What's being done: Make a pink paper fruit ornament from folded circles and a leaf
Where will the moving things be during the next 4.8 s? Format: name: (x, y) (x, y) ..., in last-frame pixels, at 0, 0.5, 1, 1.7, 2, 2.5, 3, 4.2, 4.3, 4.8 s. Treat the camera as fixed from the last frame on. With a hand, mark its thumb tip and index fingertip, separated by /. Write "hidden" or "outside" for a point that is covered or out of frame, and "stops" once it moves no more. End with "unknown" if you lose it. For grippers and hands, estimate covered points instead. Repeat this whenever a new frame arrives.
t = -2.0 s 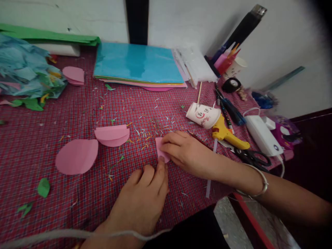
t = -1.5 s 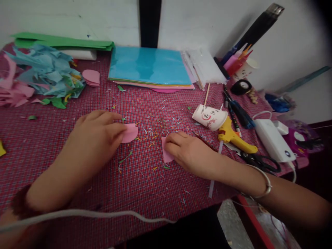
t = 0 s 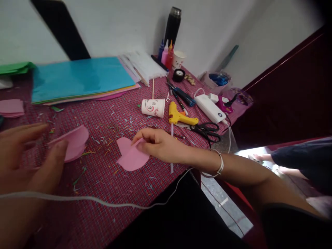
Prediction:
yellow hot glue gun: (178, 116) (178, 116) (178, 116) (178, 116) (178, 116) (178, 116) (173, 112) (165, 135) (164, 137) (162, 136)
folded pink paper circle: (134, 158) (131, 172) (121, 191) (121, 162) (119, 164) (110, 156) (115, 164) (140, 174) stops
folded pink paper circle: (85, 146) (73, 136) stops
right hand: (136, 148)/(133, 147) (136, 155)/(125, 152) (138, 184)/(123, 175) (125, 168)/(130, 167) (121, 159)/(119, 152) (122, 140)/(122, 145) (162, 128)/(159, 129) unknown

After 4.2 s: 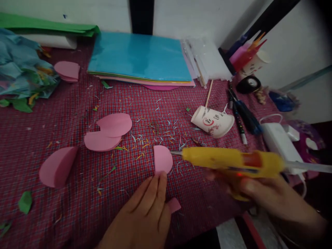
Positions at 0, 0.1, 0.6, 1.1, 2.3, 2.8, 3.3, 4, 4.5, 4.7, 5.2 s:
yellow hot glue gun: (209, 158) (205, 160) (200, 155) (201, 157) (207, 177) (208, 182) (212, 174) (201, 156) (212, 163) (216, 175) (208, 187)

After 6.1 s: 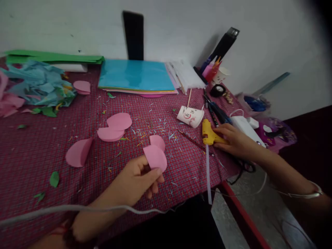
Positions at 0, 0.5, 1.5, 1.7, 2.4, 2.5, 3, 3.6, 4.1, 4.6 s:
folded pink paper circle: (156, 158) (164, 169) (160, 146) (159, 147) (158, 146) (158, 146) (157, 146) (157, 145) (157, 145) (154, 146)
left hand: (164, 168)/(161, 171) (167, 180)/(169, 184) (163, 186)/(166, 178) (164, 185)/(166, 179) (164, 185)/(167, 179) (164, 185)/(167, 179) (165, 187)/(168, 179) (163, 181)/(163, 175) stops
right hand: (215, 143)/(211, 131) (165, 168)/(172, 166) (161, 140)/(166, 142) (162, 140)/(166, 142) (160, 140)/(166, 142) (160, 140)/(166, 142) (159, 140)/(165, 142) (160, 140)/(165, 142) (158, 139)/(165, 141) (156, 144)/(153, 149)

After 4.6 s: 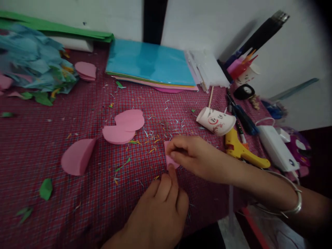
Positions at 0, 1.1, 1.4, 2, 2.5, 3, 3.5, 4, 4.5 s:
folded pink paper circle: (130, 120) (196, 174) (206, 176) (207, 175) (206, 174) (199, 177) (199, 212) (190, 154) (181, 157)
left hand: (179, 199)/(178, 194) (235, 207)/(239, 182) (221, 190)/(210, 199) (220, 188)/(210, 189) (232, 196)/(207, 199) (204, 197)/(192, 193) (185, 229)/(202, 225) (177, 182)/(177, 164) (170, 176)/(172, 171)
right hand: (174, 153)/(171, 160) (217, 177)/(227, 185) (243, 179)/(236, 191) (239, 183)/(243, 188) (246, 192)/(237, 189) (217, 187)/(226, 194) (219, 222)/(219, 216) (197, 153)/(204, 162) (189, 156)/(195, 165)

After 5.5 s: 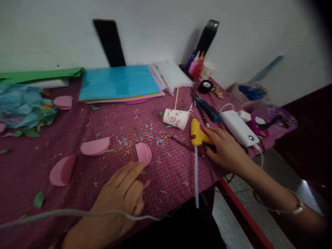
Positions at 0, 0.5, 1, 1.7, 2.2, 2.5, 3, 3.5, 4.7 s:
yellow hot glue gun: (199, 136) (235, 121) (169, 142) (168, 144) (173, 150) (175, 154) (179, 161) (183, 155) (179, 147)
left hand: (137, 189)/(144, 186) (142, 183)/(147, 183) (143, 186)/(147, 186) (145, 189)/(148, 188) (145, 190)/(148, 189) (146, 188)/(148, 188) (144, 190)/(148, 192) stops
right hand: (208, 145)/(202, 129) (206, 155)/(199, 150) (163, 152)/(160, 152) (163, 154)/(157, 151) (168, 161)/(161, 156) (170, 166)/(165, 162) (176, 173)/(170, 165) (180, 167)/(174, 162) (175, 159)/(171, 155)

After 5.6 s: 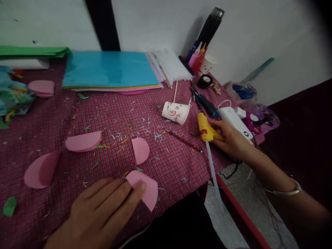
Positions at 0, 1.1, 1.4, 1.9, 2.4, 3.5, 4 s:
yellow hot glue gun: (207, 129) (197, 130) stops
folded pink paper circle: (145, 187) (149, 148) (143, 146) (139, 149) stops
left hand: (122, 207)/(140, 193) (129, 183)/(139, 177) (126, 171)/(127, 176) (124, 174)/(129, 177) (124, 174)/(128, 177) (130, 178)/(140, 163) (130, 177)/(140, 164)
right hand: (208, 138)/(207, 124) (148, 140)/(156, 145) (142, 140)/(149, 141) (140, 142)/(147, 143) stops

